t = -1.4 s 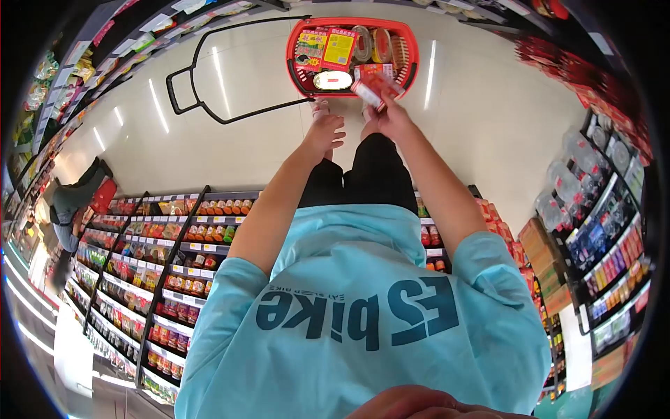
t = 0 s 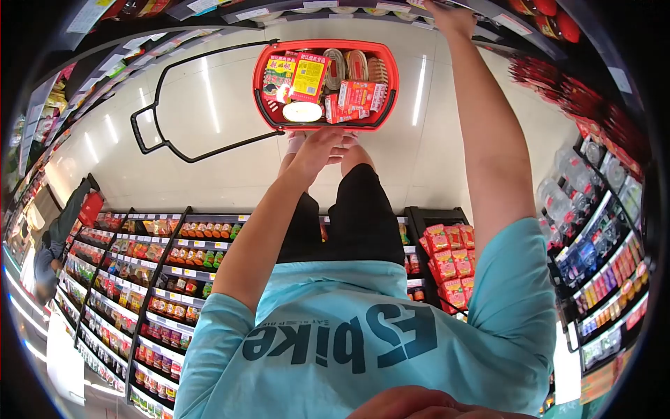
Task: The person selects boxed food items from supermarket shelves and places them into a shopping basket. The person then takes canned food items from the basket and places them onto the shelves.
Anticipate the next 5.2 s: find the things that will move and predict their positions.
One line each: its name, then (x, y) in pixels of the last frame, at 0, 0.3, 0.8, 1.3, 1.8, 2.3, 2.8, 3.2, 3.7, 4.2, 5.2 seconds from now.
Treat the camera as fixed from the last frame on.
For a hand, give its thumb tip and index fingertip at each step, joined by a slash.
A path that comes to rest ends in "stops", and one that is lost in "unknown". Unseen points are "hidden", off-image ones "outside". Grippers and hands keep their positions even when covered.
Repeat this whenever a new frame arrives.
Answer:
red and white box of fermented black beans: (419, 3) (416, 41) (348, 168) (248, 261) outside outside outside (204, 338) (352, 334) (445, 317) (461, 294)
left hand: (340, 133)/(346, 133) (347, 150)/(353, 143) (257, 342)/(246, 261) outside outside outside unknown
right hand: (427, 1)/outside (450, 51)/(447, 58) (489, 246)/(394, 207) outside unknown

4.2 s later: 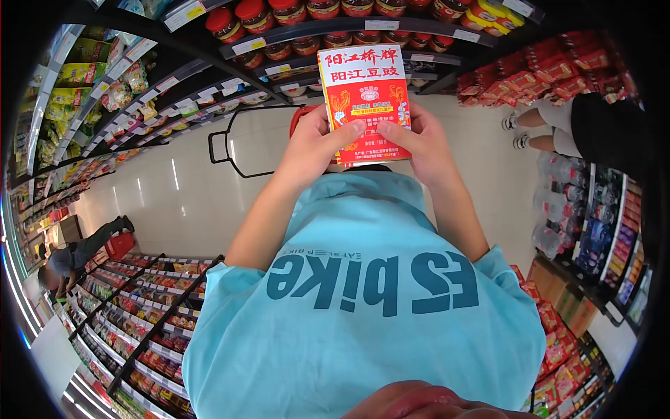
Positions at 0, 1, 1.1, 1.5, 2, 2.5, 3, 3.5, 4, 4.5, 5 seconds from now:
red and white box of fermented black beans: (366, 105) (374, 107) (373, 109) (377, 114) (366, 126) (353, 173) (356, 140) (354, 118) stops
left hand: (360, 124)/(360, 112) (382, 121)/(379, 116) (384, 122)/(381, 117) (387, 127)/(385, 120) (372, 133)/(371, 133) (352, 169)/(348, 173) (339, 160)/(340, 167) (327, 166)/(330, 171) (322, 162)/(324, 166) (326, 144)/(328, 148) (324, 141)/(325, 142)
right hand: (384, 124)/(380, 105) (416, 119)/(402, 112) (417, 120)/(403, 114) (421, 126)/(406, 121) (402, 133)/(389, 128) (362, 168)/(357, 170) (357, 133)/(353, 134) (354, 151)/(352, 156) (356, 155)/(365, 154) (350, 124)/(346, 131) (347, 132)/(348, 136)

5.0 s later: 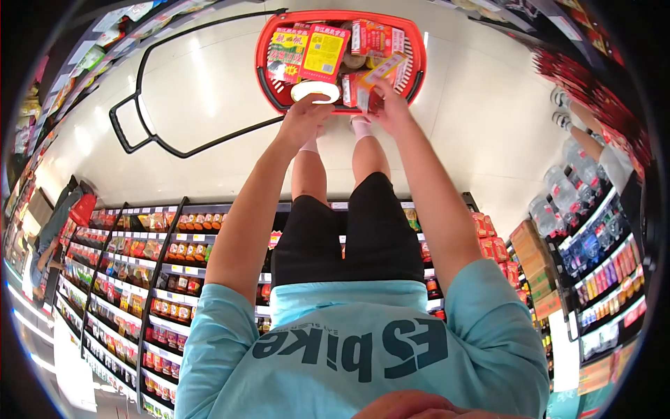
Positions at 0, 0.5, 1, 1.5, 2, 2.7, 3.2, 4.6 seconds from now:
red and white box of fermented black beans: (380, 80) (384, 46) (436, 23) hidden hidden hidden hidden hidden
red and white box of fermented black beans: (378, 40) (378, 40) (378, 40) (378, 40) (378, 40) (390, 56) (392, 56) (458, 135)
left hand: (329, 106)/(330, 100) (383, 68)/(367, 49) (433, 37)/(417, 19) unknown
right hand: (374, 81)/(372, 83) (374, 80)/(413, 48) (447, 40)/(455, 30) unknown

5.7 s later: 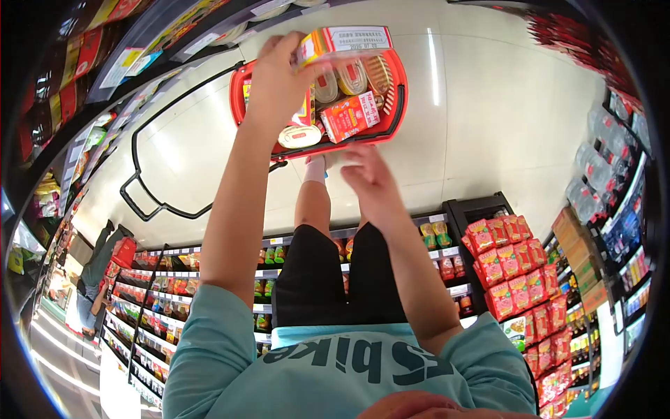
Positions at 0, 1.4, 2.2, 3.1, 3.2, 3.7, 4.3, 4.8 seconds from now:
red and white box of fermented black beans: (350, 116) (350, 116) (360, 112) (350, 92) (333, 94) (326, 159) (296, 86) (254, 2)
left hand: (326, 64)/(307, 40) (364, 14)/outside (344, 125)/(344, 97) (330, 105)/(349, 108) (310, 106)/(341, 109) (319, 191)/(297, 149) (289, 104)/(276, 90) outside
right hand: (343, 171)/(349, 149) (305, 188)/(293, 193) (305, 184)/(306, 183) (306, 194)/(296, 199) (307, 193)/(297, 198) (326, 173)/(321, 167) (323, 169)/(315, 167) (318, 173)/(299, 177)

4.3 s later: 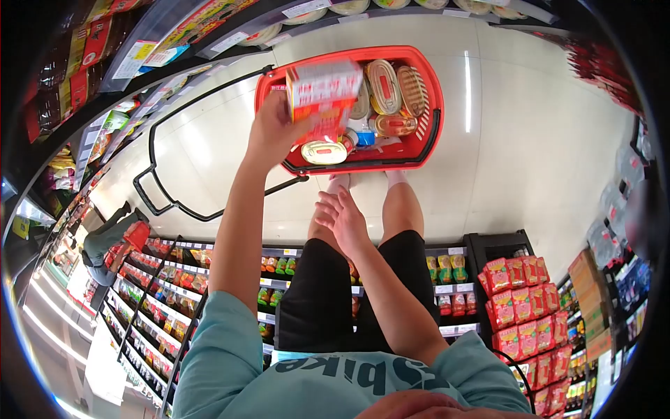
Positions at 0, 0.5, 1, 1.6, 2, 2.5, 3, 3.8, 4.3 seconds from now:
red and white box of fermented black beans: (322, 100) outside hidden hidden hidden hidden hidden hidden hidden
yellow and red food box: (347, 117) (347, 117) (347, 117) (347, 117) (288, 117) (287, 134) (226, 124) hidden hidden
yellow and red food box: (287, 110) (287, 110) (287, 110) (287, 110) (286, 111) (286, 131) (263, 141) stops
left hand: (314, 118)/(302, 100) outside outside (307, 114)/(274, 104) (308, 127)/(271, 120) (304, 146)/(284, 138) (278, 117)/(268, 100) (263, 27)/(249, 7) (243, 8)/outside
right hand: (344, 192)/(336, 187) (338, 197)/(318, 197) (332, 203)/(310, 208) (339, 193)/(331, 192) (326, 119)/(344, 114) (344, 137)/(352, 129) (310, 109)/(324, 85) (284, 46)/(295, 48) (327, 152)/(326, 148)

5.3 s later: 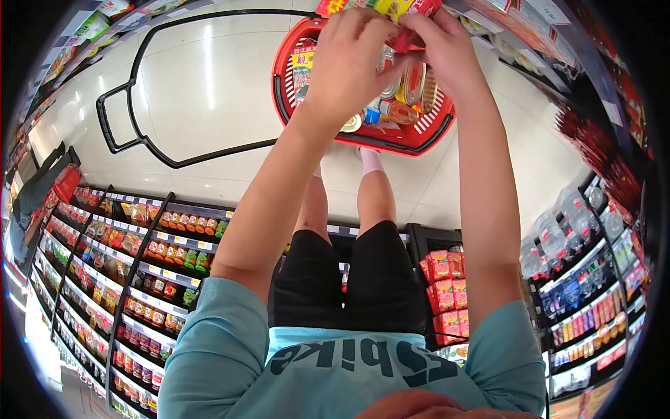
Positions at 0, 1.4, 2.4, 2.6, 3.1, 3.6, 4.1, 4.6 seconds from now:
yellow and red food box: (304, 71) (304, 71) (336, 1) outside outside hidden hidden hidden
left hand: (405, 55)/(401, 17) (339, 13)/(329, 3) (345, 31)/outside outside outside outside (352, 79)/(314, 46) (342, 85)/(304, 49)
right hand: (407, 15)/(400, 6) (431, 27)/(420, 26) (351, 37)/(349, 16) outside outside (349, 81)/(355, 72) (356, 146)/(363, 139) (362, 104)/(361, 98)

